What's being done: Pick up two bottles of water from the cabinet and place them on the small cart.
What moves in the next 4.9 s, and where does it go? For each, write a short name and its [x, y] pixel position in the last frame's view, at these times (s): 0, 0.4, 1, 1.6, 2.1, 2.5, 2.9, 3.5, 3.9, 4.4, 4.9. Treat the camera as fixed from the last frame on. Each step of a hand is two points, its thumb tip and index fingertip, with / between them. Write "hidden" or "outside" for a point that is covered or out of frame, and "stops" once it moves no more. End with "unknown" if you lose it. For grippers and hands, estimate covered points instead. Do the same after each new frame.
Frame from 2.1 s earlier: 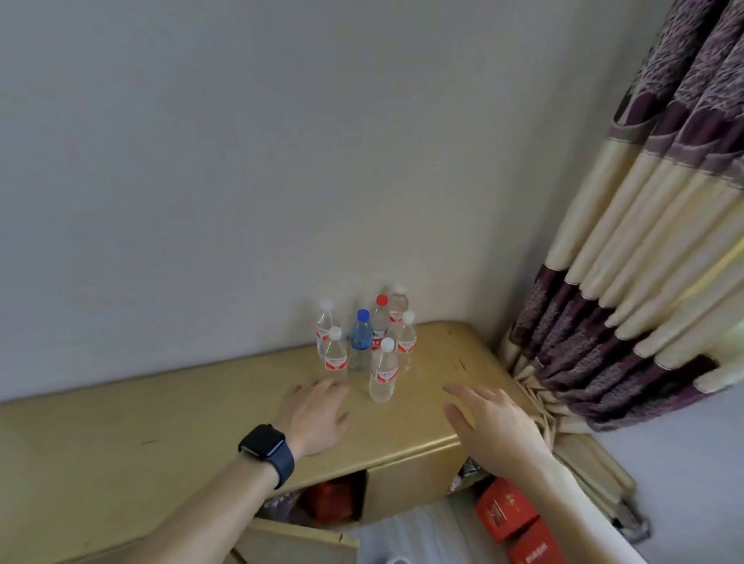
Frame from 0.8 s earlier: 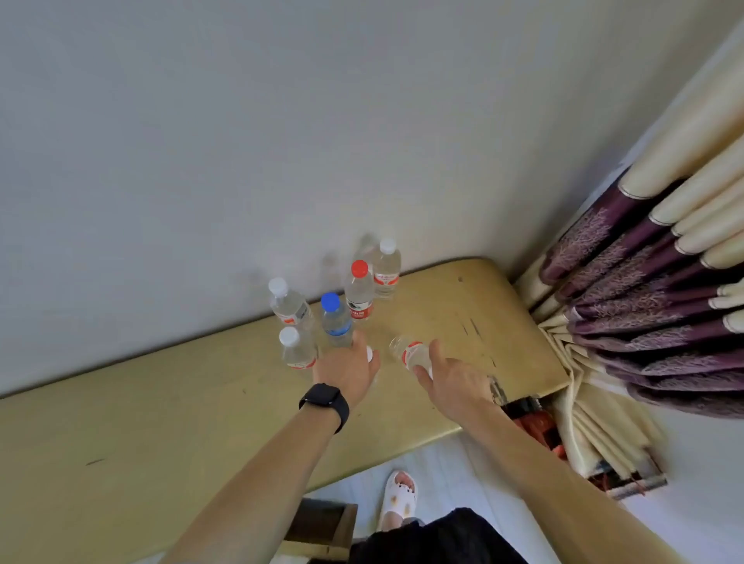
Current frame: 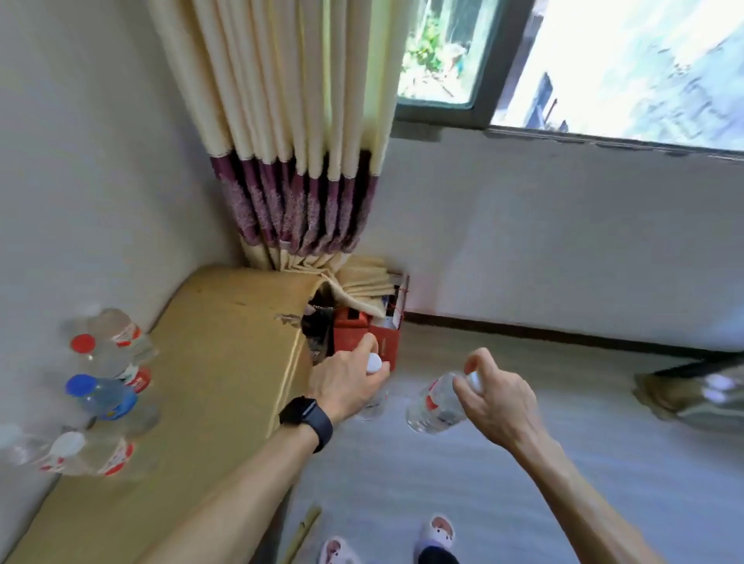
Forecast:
white-capped water bottle with red label: [372, 390] [613, 398] outside outside hidden hidden hidden hidden hidden hidden hidden
white-capped water bottle with red label: [441, 404] [723, 480] outside hidden hidden hidden hidden hidden hidden hidden hidden
left hand: [388, 359]/[371, 354] [719, 387]/[683, 368] outside unknown
right hand: [459, 374]/[473, 370] outside unknown

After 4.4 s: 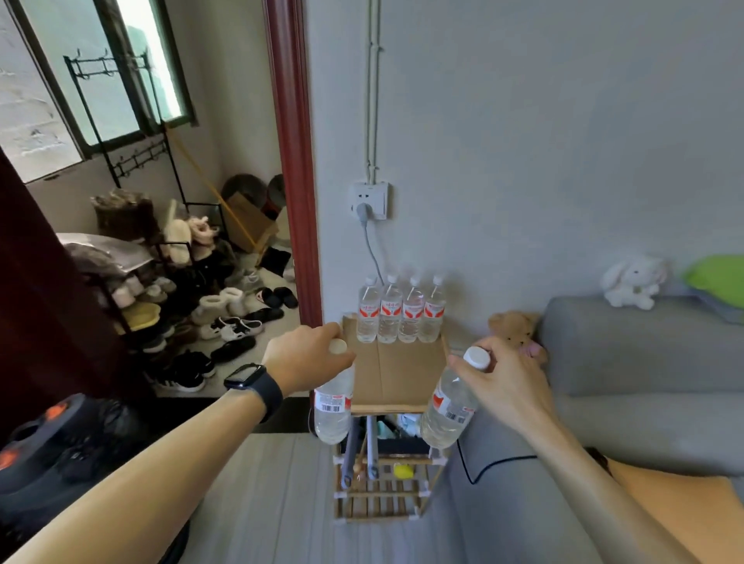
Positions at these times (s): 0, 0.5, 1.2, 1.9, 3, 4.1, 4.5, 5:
white-capped water bottle with red label: [334, 395] [365, 339] [366, 315] stops
white-capped water bottle with red label: [452, 402] [422, 343] [390, 309] [392, 310] [395, 311] [393, 312] [393, 323] [393, 324]
left hand: [354, 347]/[337, 348] [379, 309]/[368, 308] [373, 300]/[375, 295] [374, 301]/[373, 291] [379, 304]/[366, 291] [381, 314]/[369, 292] stops
right hand: [451, 354]/[471, 358] [420, 313]/[432, 314] [384, 284]/[394, 292] [388, 290]/[399, 292] [389, 304]/[398, 290] [391, 311]/[400, 293] [382, 330]/[393, 313] [383, 332]/[392, 315]

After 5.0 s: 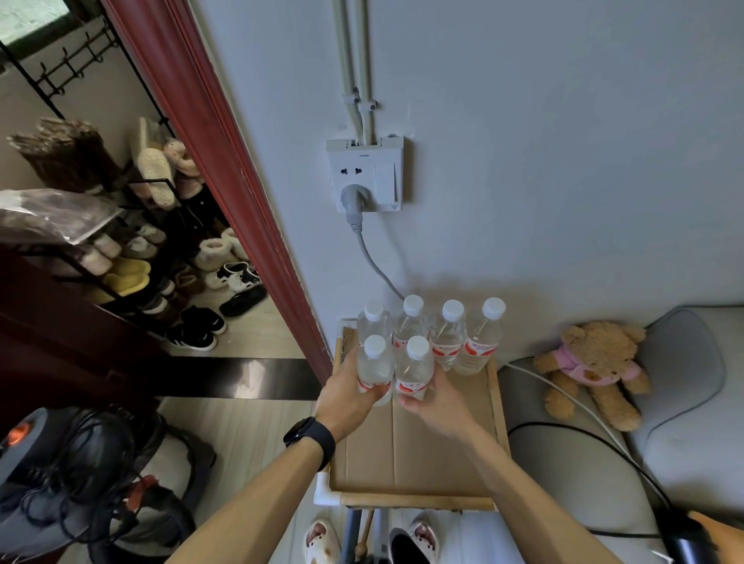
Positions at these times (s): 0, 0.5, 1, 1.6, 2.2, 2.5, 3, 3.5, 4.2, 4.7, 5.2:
left hand: [392, 378]/[368, 337] [393, 382]/[368, 343] [369, 429]/[342, 390] outside unknown
right hand: [396, 397]/[413, 356] [397, 404]/[412, 360] [419, 431]/[419, 422] outside unknown

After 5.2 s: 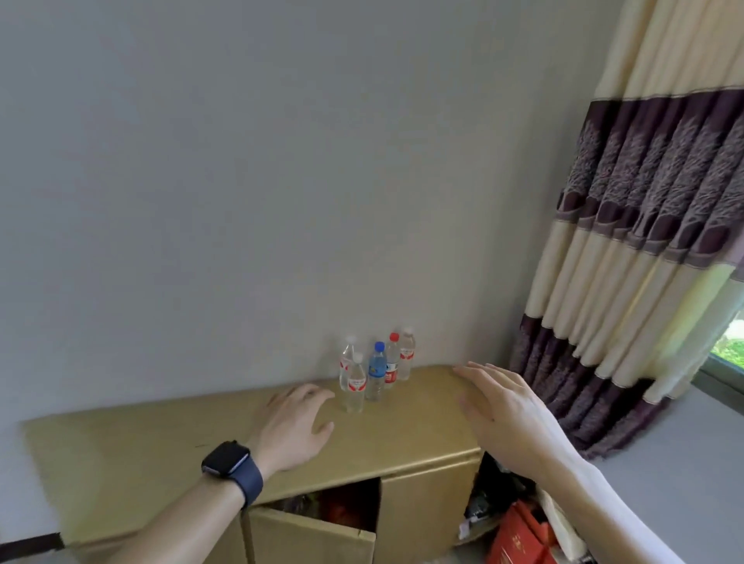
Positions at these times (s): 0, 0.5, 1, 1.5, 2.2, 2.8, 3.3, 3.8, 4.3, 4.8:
white-capped water bottle with red label: [356, 383] [356, 383] [356, 383] [356, 387] [359, 414] [367, 417] [372, 423] [432, 464] outside hidden
white-capped water bottle with red label: [406, 354] [406, 354] [406, 354] [413, 361] [406, 409] [399, 418] [400, 420] [485, 550] outside hidden
left hand: [335, 418]/[336, 387] [354, 365]/[353, 354] [370, 342]/[362, 337] [362, 353]/[351, 353] [364, 375]/[357, 372] [375, 378]/[366, 373] [382, 388]/[371, 383] [440, 446]/[441, 440] outside unknown
right hand: [464, 395]/[452, 367] [432, 353]/[429, 343] [406, 326]/[403, 315] [411, 341]/[417, 345] [396, 371]/[409, 377] [392, 380]/[407, 380] [397, 382]/[412, 384] [505, 508]/[512, 517] unknown

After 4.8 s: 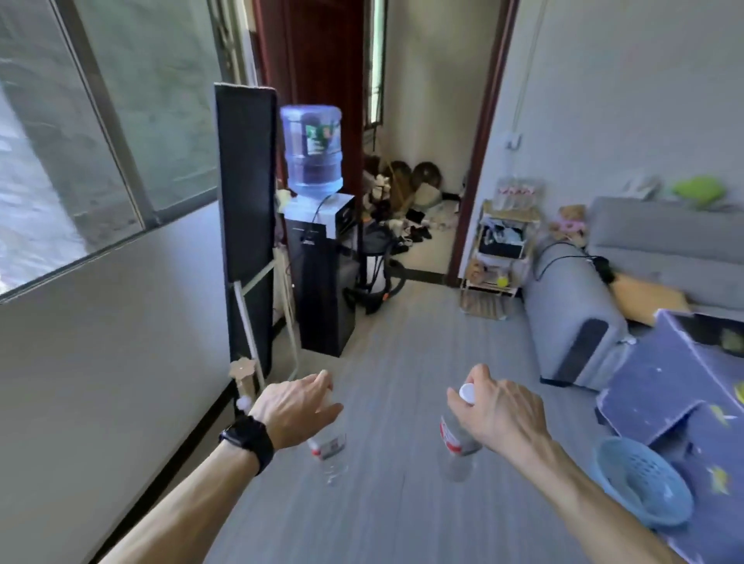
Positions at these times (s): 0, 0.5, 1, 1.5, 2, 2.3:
white-capped water bottle with red label: [328, 443] [432, 269] [482, 235] [487, 210] [510, 191] [526, 185]
white-capped water bottle with red label: [459, 434] [528, 284] [539, 238] [535, 207] [553, 192] [561, 183]
left hand: [344, 401]/[327, 389] [449, 235]/[441, 230] [497, 210]/[489, 207] [500, 189]/[494, 188] [518, 175]/[513, 175] [534, 172]/[529, 171]
right hand: [450, 384]/[476, 382] [539, 245]/[563, 252] [540, 214]/[554, 217] [537, 191]/[546, 194] [555, 179]/[563, 182] [561, 175]/[569, 177]

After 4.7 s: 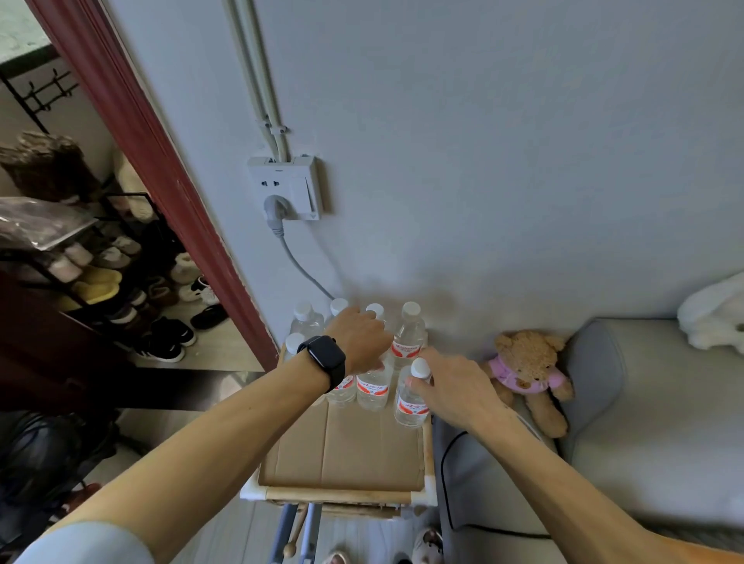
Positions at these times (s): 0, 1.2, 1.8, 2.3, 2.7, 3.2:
white-capped water bottle with red label: [413, 394] [407, 373] stops
right hand: [408, 370]/[420, 352] [402, 351]/[412, 328] [405, 350]/[414, 336] [396, 383]/[414, 343] [392, 386]/[412, 350] [398, 388]/[420, 353]

